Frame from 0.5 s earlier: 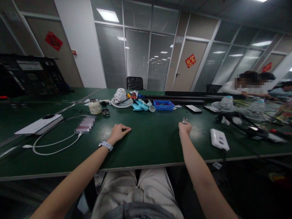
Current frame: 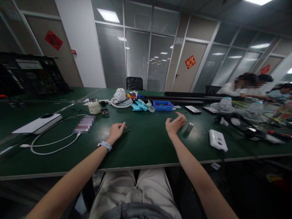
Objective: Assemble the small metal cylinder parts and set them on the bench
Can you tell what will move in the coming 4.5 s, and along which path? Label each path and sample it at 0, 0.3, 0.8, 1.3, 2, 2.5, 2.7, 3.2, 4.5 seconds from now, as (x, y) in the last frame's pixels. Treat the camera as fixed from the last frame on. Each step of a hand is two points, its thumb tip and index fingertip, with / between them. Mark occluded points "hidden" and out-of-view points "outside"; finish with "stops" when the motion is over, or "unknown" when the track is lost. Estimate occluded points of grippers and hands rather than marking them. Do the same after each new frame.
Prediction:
smaller metal cylinder: (183, 121) (183, 121) (183, 121) (183, 121) (185, 121) (183, 120) (183, 120) (139, 128) (172, 120)
tiny metal screw: (129, 130) (128, 131) (177, 109) (191, 123) hidden hidden hidden hidden hidden
left hand: (125, 123)/(126, 128) (122, 124)/(123, 129) (123, 124)/(123, 130) (121, 125)/(123, 128) (122, 124)/(123, 129) (124, 125)/(123, 130) (123, 127)/(122, 129) (133, 126)/(133, 124) (129, 127)/(129, 127)

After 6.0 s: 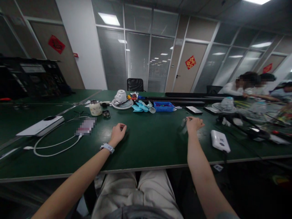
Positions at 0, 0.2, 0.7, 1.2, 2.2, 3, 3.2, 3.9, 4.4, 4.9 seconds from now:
larger metal cylinder: hidden hidden (192, 126) (156, 125) (144, 128) (178, 128) (190, 128) stops
tiny metal screw: (186, 118) (185, 118) hidden hidden hidden hidden (129, 132) (168, 113) (191, 124) hidden
left hand: (126, 126)/(126, 127) (126, 126)/(126, 127) (126, 127)/(126, 127) (132, 128)/(131, 125) (130, 131)/(131, 131) (129, 127)/(129, 127) (124, 126)/(126, 125) (124, 127)/(127, 127) stops
right hand: (189, 117)/(189, 118) (187, 118)/(187, 119) (186, 127)/(191, 122) (154, 129)/(156, 123) (142, 133)/(145, 128) (187, 124)/(196, 117) (151, 128)/(150, 123) (168, 113)/(170, 115) (193, 124)/(195, 125) (182, 120)/(189, 121)

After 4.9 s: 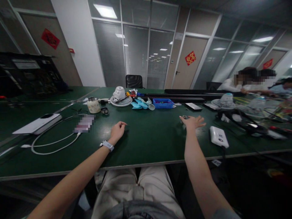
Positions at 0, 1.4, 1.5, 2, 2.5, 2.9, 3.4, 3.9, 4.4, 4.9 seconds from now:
smaller metal cylinder: (185, 118) (138, 127) (137, 128) (135, 127) (137, 127) (148, 122) (179, 117) stops
tiny metal screw: hidden hidden hidden hidden hidden hidden hidden (128, 132) (177, 109) (180, 113)
left hand: (123, 125)/(126, 125) (134, 130)/(134, 124) (134, 128)/(133, 124) (134, 124)/(131, 123) (132, 124)/(128, 123) (133, 130)/(131, 128) (132, 129)/(131, 126) (126, 122)/(127, 123) stops
right hand: (181, 117)/(189, 118) (134, 130)/(135, 126) (134, 130)/(135, 126) (132, 131)/(133, 125) (133, 132)/(137, 126) (146, 126)/(148, 120) (176, 118)/(185, 113) (129, 134)/(127, 133) (178, 112)/(177, 109) (181, 115)/(180, 113)

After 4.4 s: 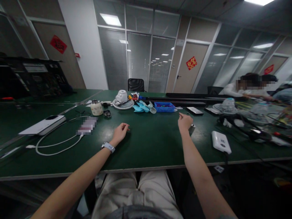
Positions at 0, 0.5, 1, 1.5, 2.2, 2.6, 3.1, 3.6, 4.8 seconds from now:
larger metal cylinder: (192, 128) (192, 128) hidden hidden (140, 131) (147, 128) (183, 125) (186, 127) (186, 127)
tiny metal screw: (179, 113) (181, 117) hidden hidden hidden hidden hidden (132, 132) (187, 123)
left hand: (128, 125)/(128, 126) (128, 126)/(128, 126) (128, 126)/(128, 126) (129, 126)/(128, 126) (138, 127)/(135, 122) (134, 133)/(133, 125) (134, 133)/(133, 126) (129, 125)/(128, 124) (129, 126)/(128, 126)
right hand: (179, 116)/(178, 113) (183, 118)/(182, 117) (185, 122)/(193, 117) (174, 130)/(176, 126) (134, 136)/(138, 132) (144, 131)/(147, 128) (179, 126)/(182, 125) (151, 126)/(151, 120) (188, 121)/(189, 123)

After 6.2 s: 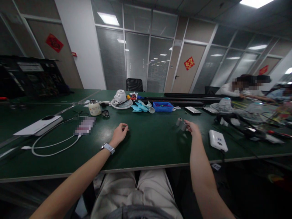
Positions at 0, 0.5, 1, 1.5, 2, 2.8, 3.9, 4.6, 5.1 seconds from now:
smaller metal cylinder: (179, 122) (179, 122) (179, 122) (180, 120) (162, 122) (135, 128) hidden (175, 120) (175, 120)
tiny metal screw: hidden hidden (185, 122) hidden hidden hidden hidden (158, 115) (176, 116)
left hand: (128, 127)/(127, 126) (127, 127)/(128, 126) (127, 128)/(128, 126) (127, 128)/(128, 126) (129, 127)/(128, 126) (133, 125)/(129, 121) (129, 126)/(128, 125) (124, 125)/(126, 126) (125, 125)/(127, 126)
right hand: (185, 121)/(184, 121) (185, 121)/(185, 122) (184, 121)/(186, 124) (176, 121)/(183, 122) (162, 120)/(166, 121) (134, 132)/(137, 129) (166, 117)/(174, 112) (159, 116)/(159, 116) (179, 116)/(179, 116)

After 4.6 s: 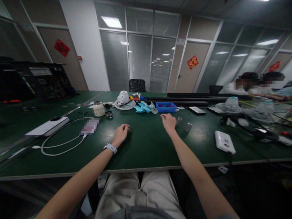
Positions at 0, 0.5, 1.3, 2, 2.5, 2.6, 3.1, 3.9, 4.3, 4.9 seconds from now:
larger metal cylinder: (188, 127) (188, 126) (187, 125) (142, 132) (141, 129) (144, 129) (193, 127) (191, 129) stops
tiny metal screw: (161, 116) (180, 117) hidden hidden hidden hidden hidden (135, 132) (191, 119) (192, 124)
left hand: (127, 126)/(129, 127) (128, 126)/(130, 127) (128, 126)/(130, 127) (140, 128)/(140, 124) (134, 133)/(133, 127) (134, 133)/(134, 127) (135, 133)/(134, 127) (128, 125)/(128, 126) stops
right hand: (162, 117)/(161, 117) (182, 117)/(182, 117) (185, 130)/(185, 126) (136, 135)/(138, 131) (138, 135)/(141, 130) (142, 134)/(144, 129) (186, 128)/(194, 126) (136, 129)/(137, 129) (192, 118)/(194, 120) (193, 124)/(194, 125)

